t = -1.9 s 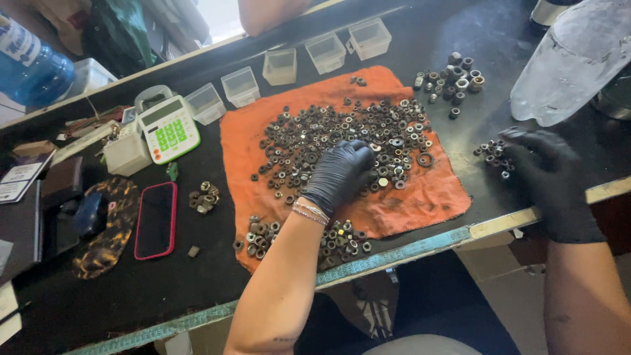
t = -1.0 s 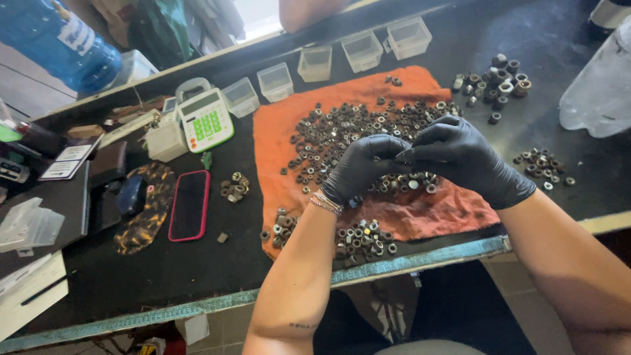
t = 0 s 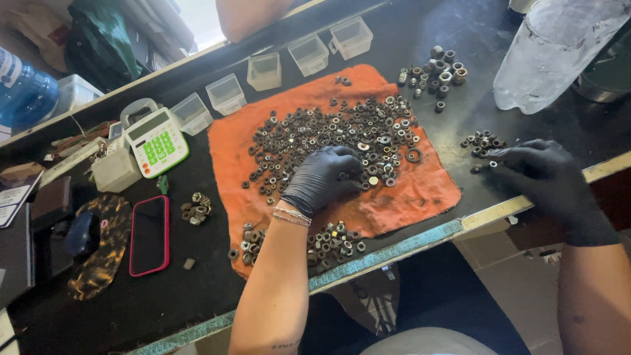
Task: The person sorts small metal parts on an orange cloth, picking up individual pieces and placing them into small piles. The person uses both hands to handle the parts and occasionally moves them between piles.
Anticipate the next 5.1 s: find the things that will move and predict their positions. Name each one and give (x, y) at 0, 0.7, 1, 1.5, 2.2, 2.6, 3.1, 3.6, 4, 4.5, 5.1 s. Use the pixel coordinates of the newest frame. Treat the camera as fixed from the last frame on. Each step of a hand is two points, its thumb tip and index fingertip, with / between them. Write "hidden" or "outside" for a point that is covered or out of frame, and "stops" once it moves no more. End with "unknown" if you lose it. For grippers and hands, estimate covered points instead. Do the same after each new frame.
small steel hex nut: hidden (382, 236) (362, 243) (362, 248) stops
left hand: (359, 187)/(360, 173) (358, 183)/(359, 171) (360, 186)/(359, 171) (363, 186)/(361, 169) (359, 176)/(362, 170) (358, 177)/(361, 171) (361, 176)/(360, 170) (358, 175)/(362, 169) (360, 176)/(358, 170) (351, 179)/(351, 173) (340, 165)/(346, 157)
right hand: (494, 170)/(490, 158) (393, 241)/(394, 235) (382, 244)/(361, 241) (377, 259)/(370, 245) (404, 229)/(399, 217) (483, 153)/(489, 140) (412, 235)/(403, 225) (367, 253)/(362, 244) (379, 243)/(374, 234) (498, 164)/(502, 147) (382, 193)/(364, 183)

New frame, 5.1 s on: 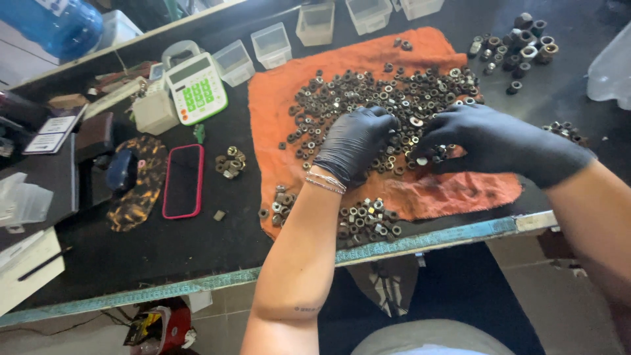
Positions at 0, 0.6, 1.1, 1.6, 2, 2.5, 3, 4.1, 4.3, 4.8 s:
left hand: (386, 138)/(395, 130) (388, 146)/(407, 134) (378, 133)/(379, 131) (370, 145)/(376, 137) (369, 170)/(375, 156) (384, 145)/(381, 144) (370, 113)/(361, 116) (277, 222)/(246, 198) (280, 216)/(268, 201) (341, 237)/(336, 217)
right hand: (430, 174)/(411, 161) (413, 131)/(404, 122) (409, 141)/(398, 129) (398, 153)/(396, 153) (405, 144)/(403, 141) (402, 150)/(393, 144) (396, 151)/(390, 149) (401, 146)/(394, 144) (405, 149)/(395, 148) (406, 149)/(397, 143)

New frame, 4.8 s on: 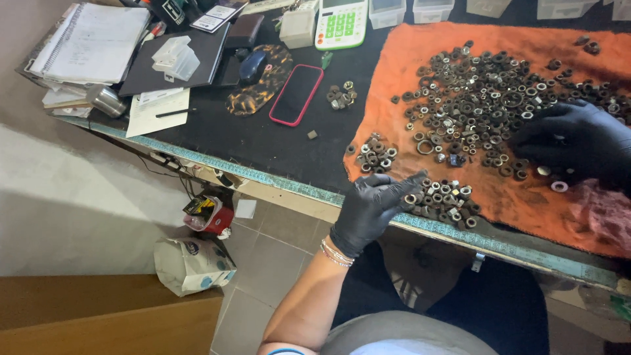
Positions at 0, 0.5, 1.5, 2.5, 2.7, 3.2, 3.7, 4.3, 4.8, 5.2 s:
left hand: (412, 200)/(419, 178) (396, 194)/(433, 182) (450, 218)/(459, 204) (483, 164)/(499, 149) (501, 155)/(512, 157) (493, 161)/(506, 150) (492, 160)/(509, 146) (490, 155)/(492, 147) (493, 152)/(496, 148) (499, 143)/(521, 122)
right hand: (523, 153)/(515, 145) (524, 155)/(514, 143) (520, 154)/(515, 147) (517, 153)/(512, 147) (526, 140)/(530, 138) (517, 179)/(502, 168) (484, 220)/(478, 211) (551, 180)/(536, 171) outside (621, 159)/(621, 146)

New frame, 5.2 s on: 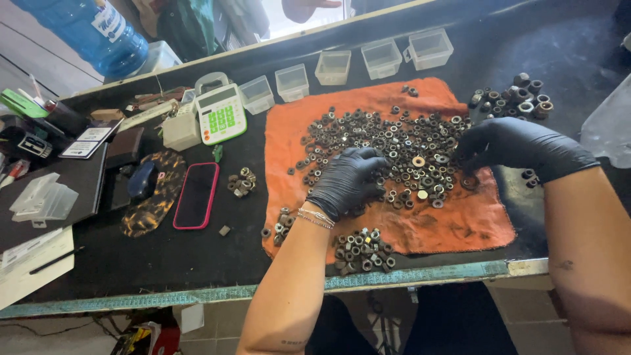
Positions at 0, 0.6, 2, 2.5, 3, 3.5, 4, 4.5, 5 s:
left hand: (381, 189)/(388, 168) (382, 183)/(387, 174) (353, 164)/(357, 159) (363, 163)/(365, 158) (371, 162)/(368, 158) (345, 158)/(350, 136) (347, 158)/(353, 152) (354, 162)/(351, 156) (346, 155)/(353, 151)
right hand: (466, 170)/(461, 160) (481, 157)/(463, 146) (424, 168)/(409, 158) (404, 187)/(386, 153) (398, 175)/(385, 150) (410, 171)/(397, 152) (413, 157)/(406, 144) (411, 159)/(405, 149) (409, 160)/(404, 151)

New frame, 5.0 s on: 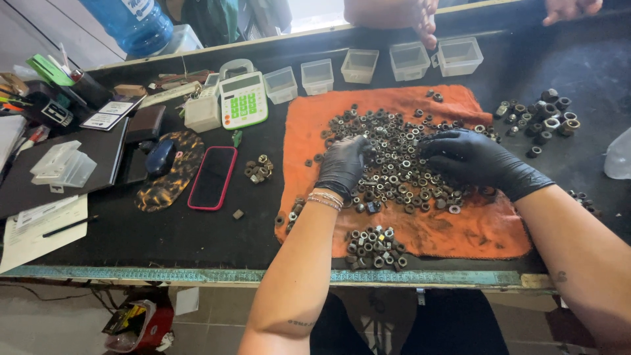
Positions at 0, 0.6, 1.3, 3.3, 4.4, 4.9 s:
large dark metal nut: hidden hidden hidden hidden (449, 125) (420, 168)
left hand: (361, 153)/(369, 150) (372, 169)/(371, 162) (412, 176)/(414, 135) (417, 170)/(420, 137) (415, 161)/(402, 145) (426, 187)/(426, 167)
right hand: (427, 162)/(422, 153) (424, 167)/(419, 155) (412, 178)/(407, 166) unknown

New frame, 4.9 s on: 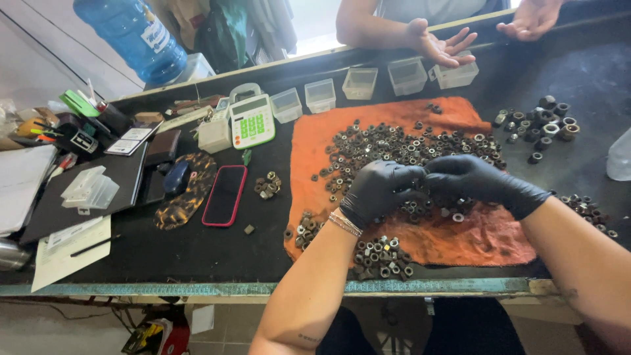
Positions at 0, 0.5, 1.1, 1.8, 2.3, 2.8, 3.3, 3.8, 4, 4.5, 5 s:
large dark metal nut: (422, 177) (543, 131) (543, 143) hidden hidden hidden hidden hidden hidden hidden hidden
left hand: (426, 195)/(424, 176) (396, 165)/(399, 156) (399, 169)/(397, 163) (402, 171)/(398, 163) (401, 170)/(398, 164) (400, 169)/(399, 164) (391, 188)/(389, 156) (396, 216)/(399, 169) (397, 199)/(397, 170) (386, 184)/(380, 171) (372, 175)/(382, 163)
right hand: (433, 181)/(424, 173) (539, 131)/(544, 129) (533, 136)/(551, 137) (529, 130)/(528, 135) (508, 141)/(509, 140) (500, 139)/(497, 144) (514, 151)/(525, 150) (433, 209)/(426, 193) (436, 227)/(415, 202) (435, 190)/(428, 178) (410, 192)/(399, 166)

